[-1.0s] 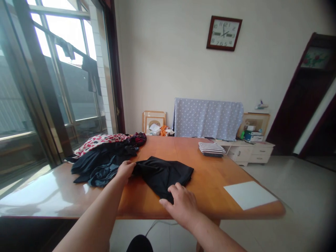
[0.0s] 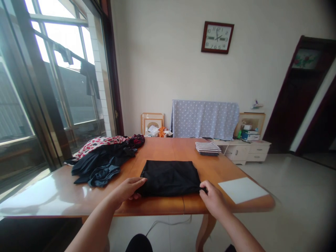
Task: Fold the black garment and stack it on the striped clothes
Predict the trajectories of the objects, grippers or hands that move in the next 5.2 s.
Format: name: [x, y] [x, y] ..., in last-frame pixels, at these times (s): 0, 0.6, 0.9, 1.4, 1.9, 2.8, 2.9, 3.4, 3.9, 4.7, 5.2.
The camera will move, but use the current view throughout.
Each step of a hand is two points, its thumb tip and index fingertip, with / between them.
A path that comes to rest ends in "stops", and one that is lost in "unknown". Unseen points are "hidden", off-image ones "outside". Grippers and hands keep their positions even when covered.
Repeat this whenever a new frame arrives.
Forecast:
black garment: [170, 178] [174, 167] [181, 170] [177, 154] [176, 177] stops
left hand: [147, 180]/[147, 183] [148, 162]/[147, 161] [147, 144]/[147, 146] [153, 157]/[153, 157] [150, 189]/[149, 191] [173, 188]/[167, 174] [173, 187]/[167, 174] [175, 178]/[173, 171] unknown
right hand: [204, 192]/[201, 189] [209, 160]/[209, 159] [217, 146]/[215, 144] [212, 161]/[210, 157] [210, 192]/[209, 192] [199, 189]/[201, 180] [200, 189]/[202, 180] [193, 175]/[196, 169] [191, 180]/[194, 174] [191, 179]/[194, 173] [191, 167]/[193, 164]

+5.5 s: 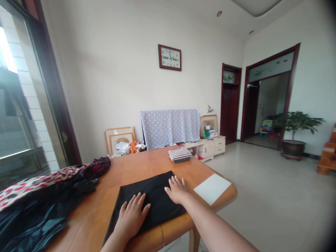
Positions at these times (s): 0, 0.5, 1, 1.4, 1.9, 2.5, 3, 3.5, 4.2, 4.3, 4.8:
black garment: [151, 200] [151, 200] [154, 201] [152, 203] [148, 206] [148, 206] [148, 206] [147, 207] [146, 208] [144, 208] [143, 207]
left hand: [149, 206]/[145, 195] [149, 206]/[145, 195] [149, 206]/[145, 196] [127, 199]/[128, 194] [108, 220]/[109, 217] [107, 251]/[117, 238] [111, 233]/[116, 230] [115, 212]/[116, 212] [110, 219]/[119, 207] [112, 213]/[120, 205] [118, 196]/[123, 193]
right hand: [166, 188]/[170, 179] [166, 188]/[170, 179] [178, 186]/[179, 181] [182, 188]/[180, 187] [181, 189]/[180, 188] [179, 206]/[175, 204] [175, 211]/[174, 206] [171, 217]/[170, 204] [179, 203]/[176, 203] [177, 204]/[174, 202] [166, 209]/[167, 202]

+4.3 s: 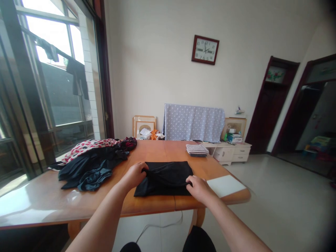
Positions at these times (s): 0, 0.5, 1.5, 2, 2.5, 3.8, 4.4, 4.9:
black garment: [165, 178] [164, 178] [167, 166] [167, 161] [165, 164] [167, 173] stops
left hand: [143, 174]/[149, 171] [148, 164]/[151, 164] [150, 139]/[152, 138] [153, 137]/[154, 136] [152, 143]/[152, 143] [149, 160]/[153, 160] [149, 159]/[151, 159] [149, 162]/[152, 163]
right hand: [190, 185]/[188, 183] [180, 186]/[182, 182] [184, 142]/[181, 141] [181, 139]/[179, 138] [178, 143]/[176, 143] [184, 161]/[180, 159] [187, 162]/[183, 159] [187, 164]/[183, 162]

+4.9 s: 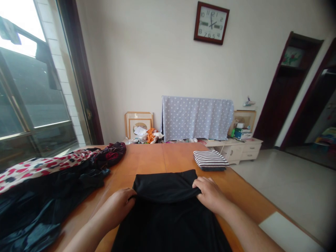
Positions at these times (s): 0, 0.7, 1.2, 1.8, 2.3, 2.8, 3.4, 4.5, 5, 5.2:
black garment: [169, 214] [170, 217] [168, 221] [168, 218] [170, 216] [170, 215] [169, 225] [170, 235] [171, 215] [171, 217]
left hand: [134, 199]/[140, 200] [145, 192]/[146, 183] [130, 208]/[137, 203] [141, 189]/[144, 187] [145, 196]/[143, 183] [145, 195]/[143, 183] [146, 196]/[143, 183] [132, 218]/[132, 217] [131, 243]/[131, 232] [130, 239]/[133, 234]
right hand: [203, 195]/[195, 190] [201, 177]/[203, 184] [201, 202]/[197, 198] [201, 180]/[201, 183] [195, 170]/[193, 168] [187, 171]/[192, 172] [188, 187]/[190, 176] outside [138, 228]/[140, 234] outside/[143, 238]

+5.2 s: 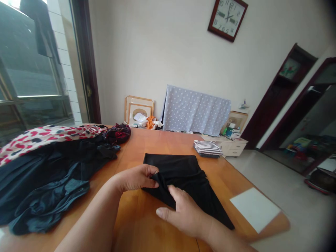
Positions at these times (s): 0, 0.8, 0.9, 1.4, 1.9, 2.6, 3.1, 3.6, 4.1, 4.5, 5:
black garment: [181, 182] [175, 172] [175, 170] [173, 168] [175, 168] [173, 168] [174, 170] [174, 169] [171, 168] stops
left hand: [160, 187]/[159, 186] [155, 162]/[159, 162] [154, 158]/[157, 157] [150, 154]/[149, 151] [153, 158]/[152, 153] [151, 167]/[149, 155] [139, 159]/[140, 153] [156, 165]/[153, 159] [159, 168]/[153, 159] stops
right hand: [161, 211]/[164, 191] [209, 187]/[207, 186] [207, 179]/[206, 178] [195, 161]/[195, 160] [198, 157]/[198, 157] [197, 158]/[196, 160] [198, 160]/[197, 155] [200, 160]/[199, 155] [184, 165]/[184, 159] unknown

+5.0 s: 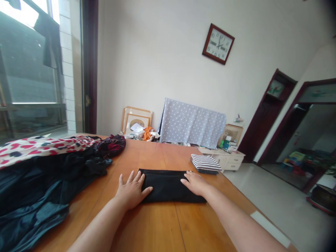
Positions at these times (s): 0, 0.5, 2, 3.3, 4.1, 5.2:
black garment: [168, 186] [168, 186] [168, 186] [171, 187] [169, 183] [154, 188]
right hand: [182, 180]/[183, 175] [170, 174]/[169, 176] [180, 178]/[180, 172] [191, 180]/[193, 180] [183, 168]/[180, 168] [152, 177]/[152, 173]

